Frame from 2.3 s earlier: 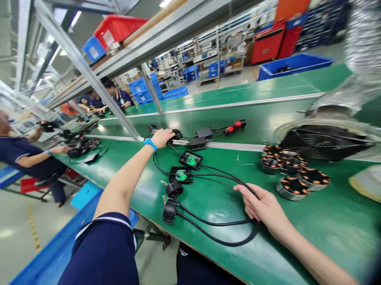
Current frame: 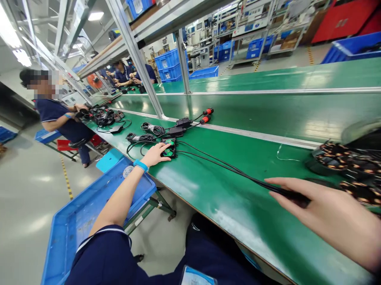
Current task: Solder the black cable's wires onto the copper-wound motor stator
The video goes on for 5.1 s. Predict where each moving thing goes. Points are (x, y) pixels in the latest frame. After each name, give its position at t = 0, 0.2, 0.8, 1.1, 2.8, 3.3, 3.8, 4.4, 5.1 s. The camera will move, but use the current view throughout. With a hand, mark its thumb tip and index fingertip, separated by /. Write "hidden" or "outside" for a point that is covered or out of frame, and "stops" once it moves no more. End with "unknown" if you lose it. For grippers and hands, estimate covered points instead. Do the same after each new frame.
black cable assembly with round end cap: (286, 192) (314, 194) (300, 200) (269, 193) (258, 187) (258, 187) (258, 187) (257, 191) (288, 193)
black cable assembly with round end cap: (298, 199) outside (376, 257) (332, 237) hidden (302, 229) stops
copper-wound motor stator: (364, 194) (364, 194) (364, 194) (364, 194) (364, 194) (364, 194) (364, 194) (356, 193) hidden
thin silver solder wire: (279, 154) (279, 154) (279, 154) (279, 154) (279, 154) (285, 144) (292, 133) (256, 143) (264, 153)
left hand: (171, 158)/(172, 144) (165, 157)/(164, 143) (236, 194)/(244, 187) (221, 194)/(229, 190) unknown
right hand: (274, 194)/(269, 184) (264, 204)/(255, 198) (243, 206)/(238, 202) unknown

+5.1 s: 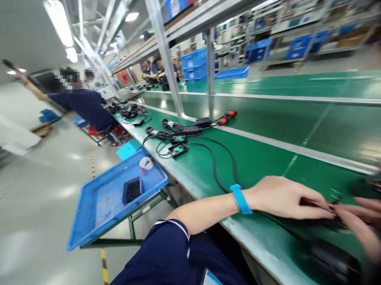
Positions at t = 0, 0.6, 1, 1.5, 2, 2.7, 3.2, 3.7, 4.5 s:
black cable assembly with round end cap: (316, 212) (312, 212) (309, 212) (303, 209) (326, 224) (309, 213) (329, 230) (315, 221) (317, 213)
copper-wound motor stator: hidden hidden hidden (351, 217) (365, 220) (366, 218) outside (378, 221) (376, 215)
thin silver solder wire: (292, 164) (289, 163) (287, 163) (271, 153) (294, 160) (288, 155) (308, 164) (304, 162) (311, 161)

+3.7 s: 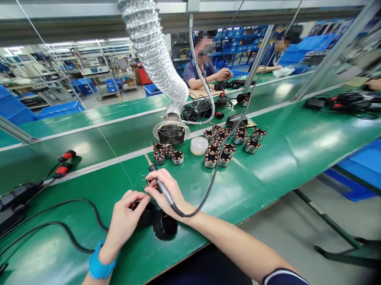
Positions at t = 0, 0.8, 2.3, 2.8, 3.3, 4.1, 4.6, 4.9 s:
black cable assembly with round end cap: (143, 215) (142, 209) (136, 191) stops
grey soldering iron: (162, 186) (161, 191) (176, 175) (175, 176) (174, 176) (175, 177) (174, 183) (177, 180)
thin silver solder wire: (127, 176) (128, 172) (124, 163) stops
left hand: (150, 198)/(148, 202) (146, 190)/(147, 194) (142, 177)/(140, 182) stops
right hand: (147, 189)/(146, 180) (152, 186)/(145, 181) (158, 171)/(154, 176) (157, 172)/(153, 177) (156, 172)/(153, 178) (157, 173)/(153, 177) (156, 178)/(151, 181) (159, 173)/(155, 175)

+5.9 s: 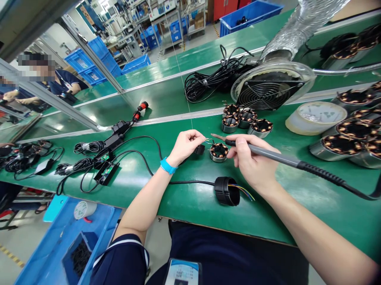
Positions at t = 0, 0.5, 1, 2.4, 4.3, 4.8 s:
black cable assembly with round end cap: (199, 150) (200, 152) (197, 154) (196, 160) stops
grey soldering iron: (264, 153) (240, 148) (222, 149) (261, 156) hidden hidden
left hand: (208, 138)/(204, 143) (207, 140)/(203, 144) (206, 144)/(202, 149) (207, 144)/(203, 151) (72, 223)/(83, 222) (88, 251)/(85, 257)
right hand: (238, 137)/(227, 139) (220, 139)/(217, 126) (212, 141)/(202, 131) (232, 144)/(223, 147) unknown

